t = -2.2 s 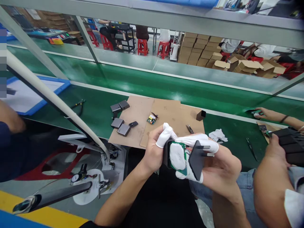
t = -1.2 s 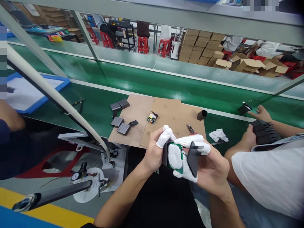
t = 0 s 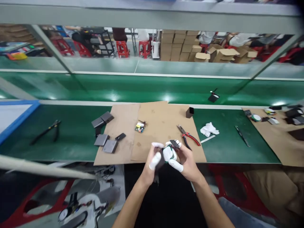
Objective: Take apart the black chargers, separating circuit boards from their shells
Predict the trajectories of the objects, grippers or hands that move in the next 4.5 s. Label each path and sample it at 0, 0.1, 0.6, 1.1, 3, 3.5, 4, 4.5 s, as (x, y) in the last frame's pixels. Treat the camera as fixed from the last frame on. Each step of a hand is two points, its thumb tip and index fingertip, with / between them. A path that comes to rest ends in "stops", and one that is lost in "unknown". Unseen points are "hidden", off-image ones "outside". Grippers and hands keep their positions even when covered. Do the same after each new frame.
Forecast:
black charger shell: (161, 159) (166, 156) (161, 141) (163, 137) (179, 215) (178, 212) (177, 209) (176, 196)
green circuit board with black plug cover: (169, 153) (174, 151) (178, 147) (185, 144) hidden (193, 221) (190, 215) (184, 197)
left hand: (164, 155)/(165, 150) (178, 165)/(171, 147) (169, 144)/(159, 136) (168, 140)/(158, 132) outside/(183, 198) outside/(183, 196) outside/(182, 195) (188, 223)/(176, 182)
right hand: (167, 164)/(168, 145) (171, 159)/(172, 141) (173, 155)/(176, 139) (177, 153)/(181, 140) unknown

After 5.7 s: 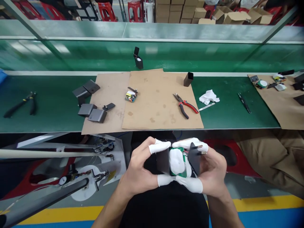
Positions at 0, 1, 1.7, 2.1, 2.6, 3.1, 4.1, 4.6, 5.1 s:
green circuit board with black plug cover: (179, 161) (171, 158) (182, 162) (180, 168) (176, 168) (174, 165) (173, 163) stops
left hand: (175, 175)/(171, 145) (178, 185)/(163, 147) (174, 182)/(164, 148) (174, 184)/(164, 148) (176, 184)/(167, 149) (176, 183)/(165, 148) (178, 186)/(166, 149) stops
right hand: (174, 178)/(182, 147) (171, 178)/(178, 149) (184, 180)/(186, 145) (185, 198)/(181, 148) (176, 197)/(180, 155) (171, 193)/(178, 154) (172, 184)/(177, 150) (170, 181)/(177, 152) (171, 180)/(177, 150)

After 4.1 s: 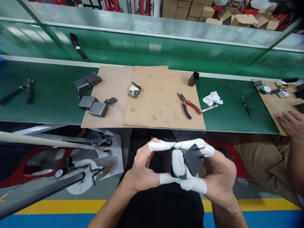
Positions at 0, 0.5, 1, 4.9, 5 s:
right hand: (177, 184)/(185, 149) (175, 181)/(184, 151) (175, 179)/(184, 150) (172, 191)/(180, 155) (172, 189)/(180, 155)

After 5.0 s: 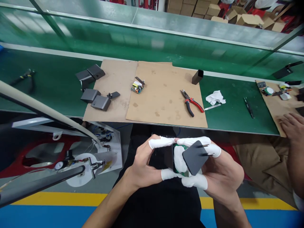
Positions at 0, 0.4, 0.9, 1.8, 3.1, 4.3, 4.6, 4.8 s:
black charger shell: (167, 156) (167, 156) (169, 156) (174, 143) (181, 120) (181, 122) (176, 119) (171, 113)
green circuit board with black plug cover: (181, 159) (180, 158) (179, 156) (183, 142) (183, 108) (181, 108) (177, 106) (163, 103)
left hand: (182, 178)/(173, 142) (182, 180)/(174, 143) (182, 179)/(172, 143) (177, 162)/(163, 129) (185, 127)/(169, 119) (181, 132)/(166, 120) (179, 128)/(164, 117) (171, 122)/(163, 112)
right hand: (176, 181)/(186, 148) (178, 181)/(189, 148) (175, 173)/(186, 144) (172, 154)/(184, 129) (192, 115)/(190, 107) (190, 119)/(194, 110) (186, 117)/(192, 109) (167, 119)/(176, 101)

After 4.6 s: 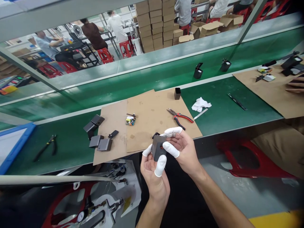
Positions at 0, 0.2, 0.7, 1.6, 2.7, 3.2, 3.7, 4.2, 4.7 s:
black charger shell: (159, 148) (158, 140) (151, 135) (153, 131) (156, 129) (157, 130) (159, 128) (161, 130) (172, 124)
green circuit board with black plug cover: (156, 136) (149, 134) (150, 132) (154, 128) (157, 125) (158, 126) (160, 124) (161, 125) (173, 114)
left hand: (163, 155)/(152, 146) (161, 147)/(151, 141) (155, 141)/(146, 134) (122, 141)/(128, 136) (136, 131)/(130, 130) (134, 131)/(130, 130) stops
right hand: (163, 145)/(167, 136) (154, 148)/(158, 129) (154, 134)/(154, 127) (157, 137)/(151, 129) (161, 133)/(156, 127) (161, 134)/(156, 127) (163, 134)/(160, 127) (163, 134)/(163, 125) (177, 127)/(175, 116)

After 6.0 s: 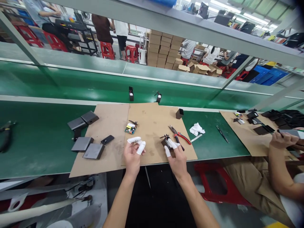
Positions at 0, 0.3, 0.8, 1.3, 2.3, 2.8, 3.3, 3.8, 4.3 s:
black charger shell: (166, 144) (167, 145) (168, 144) (184, 142) (202, 154) (194, 154) (193, 155) (192, 156) (197, 159)
green circuit board with black plug cover: (167, 139) (168, 140) (168, 140) (182, 132) (203, 145) (196, 145) (196, 146) (195, 146) (200, 149)
left hand: (144, 143)/(139, 140) (145, 143)/(139, 141) (145, 143)/(140, 140) (146, 141)/(141, 138) (159, 159)/(161, 163) (159, 164)/(159, 161) (158, 161)/(156, 157) (189, 213)/(186, 200) (185, 208)/(178, 211)
right hand: (167, 148)/(168, 140) (167, 149)/(171, 140) (166, 148)/(168, 141) (189, 141)/(185, 136) (210, 156)/(205, 152) (202, 156)/(201, 154) (199, 156)/(200, 155) (199, 157)/(200, 156) (204, 160)/(205, 159)

